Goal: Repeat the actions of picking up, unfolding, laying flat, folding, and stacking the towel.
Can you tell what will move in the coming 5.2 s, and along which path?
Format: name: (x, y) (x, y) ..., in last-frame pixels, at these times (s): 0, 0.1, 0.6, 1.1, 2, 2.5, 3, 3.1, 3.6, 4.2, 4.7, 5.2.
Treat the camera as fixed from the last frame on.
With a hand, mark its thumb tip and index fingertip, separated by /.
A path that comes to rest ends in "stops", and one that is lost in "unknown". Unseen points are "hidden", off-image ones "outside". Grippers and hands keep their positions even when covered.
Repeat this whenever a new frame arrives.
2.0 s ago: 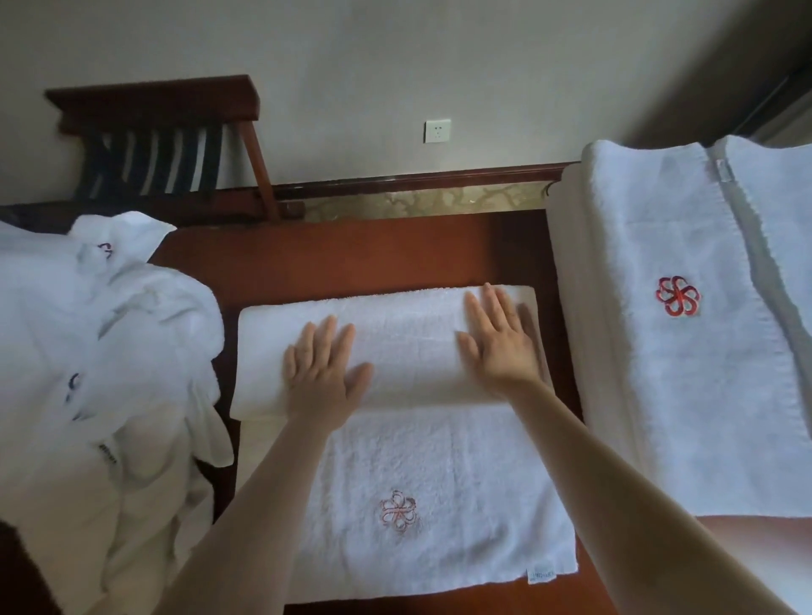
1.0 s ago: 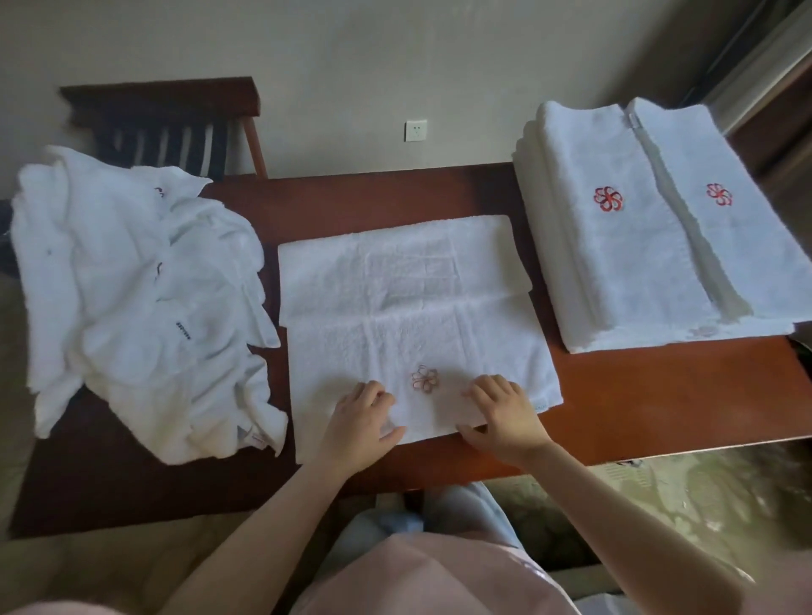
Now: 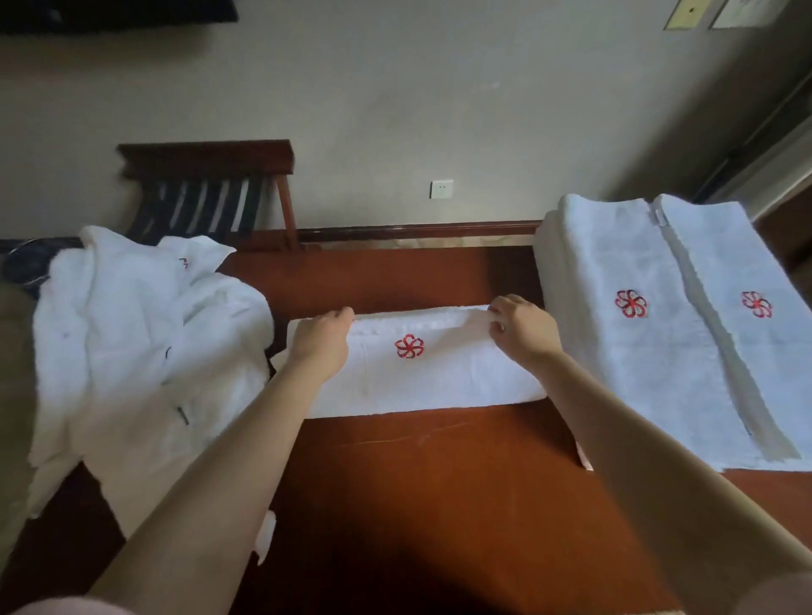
white towel with red flower emblem: (412, 363) (413, 362) (411, 367) (411, 368) (411, 366) (411, 366) (411, 366) (415, 363) (414, 368) (418, 358) (551, 288) (670, 280)
left hand: (328, 332)/(345, 317) (329, 324)/(346, 316) (371, 325)/(376, 311) (346, 309)/(346, 319) (410, 339)/(399, 312) (369, 365)/(345, 344) (316, 367)/(300, 340) (312, 368)/(300, 342) (322, 373)/(320, 344) (347, 337)/(347, 301) (484, 245)/(494, 193) (666, 191)/(720, 164)
right hand: (499, 321)/(491, 315) (495, 313)/(487, 306) (483, 308)/(486, 298) (472, 301)/(469, 304) (461, 332)/(461, 307) (416, 343)/(418, 317) (395, 361)/(392, 334) (426, 351)/(427, 331) (502, 363)/(511, 320) (491, 357)/(495, 315) (645, 301)/(679, 260) (711, 349)/(730, 327)

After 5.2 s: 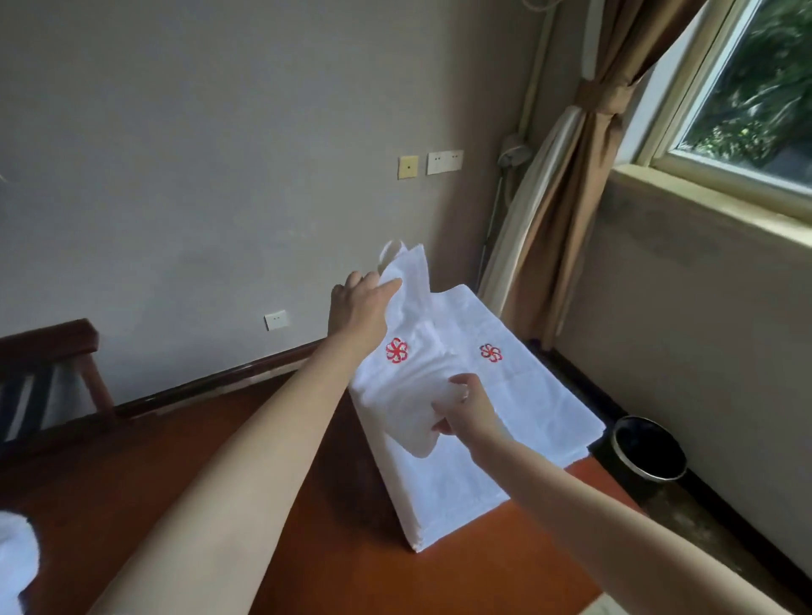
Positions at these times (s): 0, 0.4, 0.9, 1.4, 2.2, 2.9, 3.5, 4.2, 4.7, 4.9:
white towel with red flower emblem: (406, 361) (431, 377) (431, 387) (434, 385) (418, 393) (418, 393) (418, 393) (419, 395) (417, 387) (417, 387)
left hand: (365, 304)/(393, 278) (397, 301)/(426, 279) (398, 318)/(423, 301) (383, 311)/(407, 289) (374, 336)/(362, 322) (377, 335)/(367, 321) (416, 429)/(402, 401) (423, 459)/(390, 422) (447, 476)/(428, 430) (443, 477)/(428, 437)
right hand: (442, 405)/(450, 384) (455, 452)/(466, 429) (460, 462)/(469, 465) (428, 326)/(452, 288) (401, 321)/(398, 296) (412, 321)/(411, 303) (457, 439)/(451, 403) (489, 435)/(492, 403) (478, 453)/(468, 419) (481, 454)/(474, 424)

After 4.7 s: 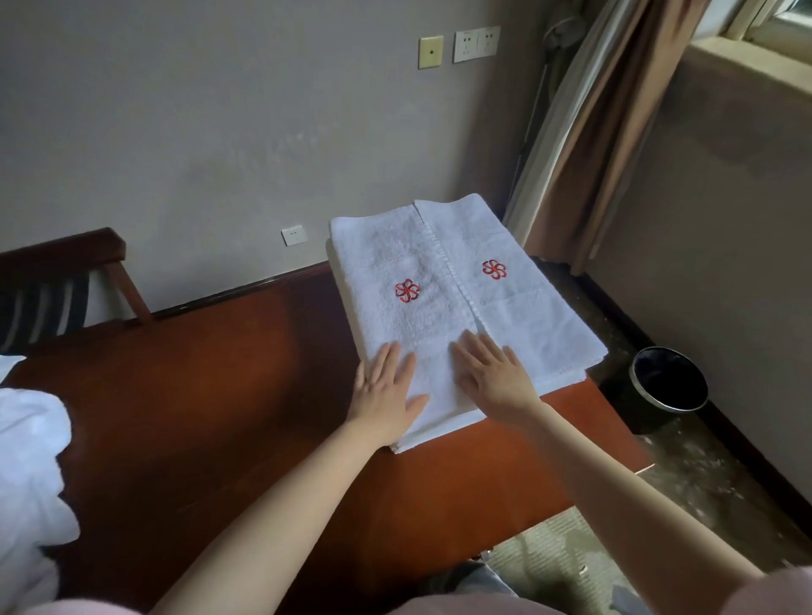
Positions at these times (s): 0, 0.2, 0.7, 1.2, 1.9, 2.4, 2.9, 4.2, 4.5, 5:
white towel with red flower emblem: hidden hidden hidden outside outside outside outside (223, 417) (255, 422) (259, 410)
left hand: (424, 390)/(411, 345) (421, 391)/(411, 352) (263, 339)/(265, 329) outside outside outside outside (227, 369)/(191, 380) (188, 375)/(174, 359) (253, 430)/(239, 421)
right hand: (460, 370)/(454, 337) (463, 372)/(461, 342) (330, 337)/(323, 332) (25, 466)/(38, 453) outside outside outside (300, 293)/(295, 297) (279, 350)/(289, 332) (295, 411)/(301, 406)

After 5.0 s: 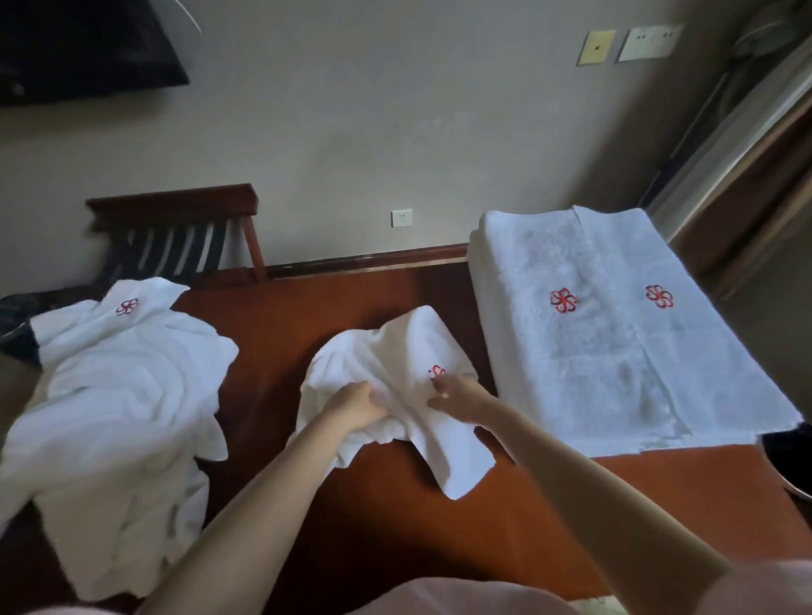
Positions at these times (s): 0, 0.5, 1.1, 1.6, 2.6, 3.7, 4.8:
white towel with red flower emblem: (396, 387) (395, 374) (381, 392) (364, 378) (378, 351) (380, 357) (371, 396)
left hand: (388, 404)/(370, 391) (471, 389)/(448, 297) (370, 272)/(365, 290) (249, 235)/(229, 267) (317, 260)/(295, 247) (338, 377)/(329, 388) (307, 465)/(287, 466)
right hand: (429, 396)/(433, 392) (452, 282)/(454, 290) (408, 317)/(408, 312) (403, 310)/(414, 323) (398, 254)/(410, 222) (434, 429)/(438, 428) (431, 465)/(447, 437)

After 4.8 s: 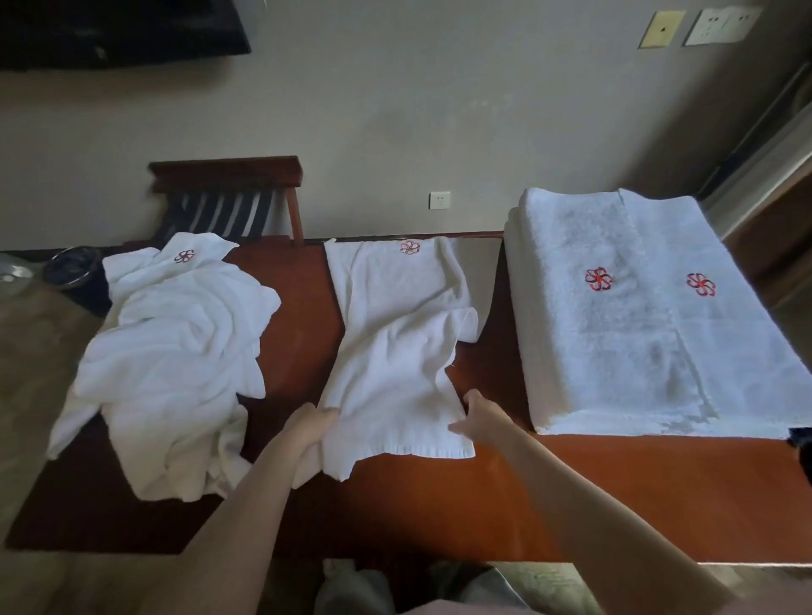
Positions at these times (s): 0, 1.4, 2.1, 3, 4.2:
white towel with red flower emblem: (400, 355) (398, 426) (383, 452) (402, 392) (398, 385)
left hand: (336, 410)/(317, 412) (271, 516)/(265, 483) (215, 571)/(232, 564) (276, 440)/(274, 453) (348, 469)/(326, 419)
right hand: (451, 425)/(468, 402) (538, 569)/(543, 524) outside/(566, 602) (536, 455)/(534, 469) (442, 475)/(457, 427)

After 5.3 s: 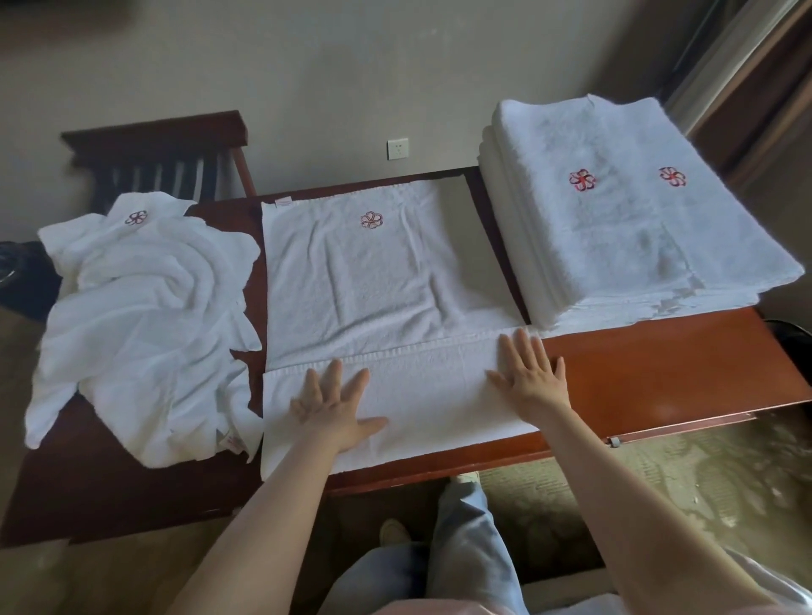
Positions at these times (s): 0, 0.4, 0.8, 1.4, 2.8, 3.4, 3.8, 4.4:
white towel with red flower emblem: (393, 323) (393, 323) (396, 321) (388, 305) (396, 324) (396, 320) (393, 311) (393, 311)
left hand: (386, 419)/(362, 368) (380, 449)/(362, 412) (355, 466)/(345, 438) (293, 420)/(295, 404) (281, 329)/(288, 319) (319, 317)/(322, 318) (349, 345)/(359, 331) (371, 346)/(363, 317)
right hand: (490, 368)/(505, 332) (449, 429)/(459, 393) (500, 432)/(497, 403) (539, 392)/(531, 387) (483, 289)/(484, 287) (462, 285)/(471, 288) (430, 319)/(425, 298) (452, 309)/(458, 278)

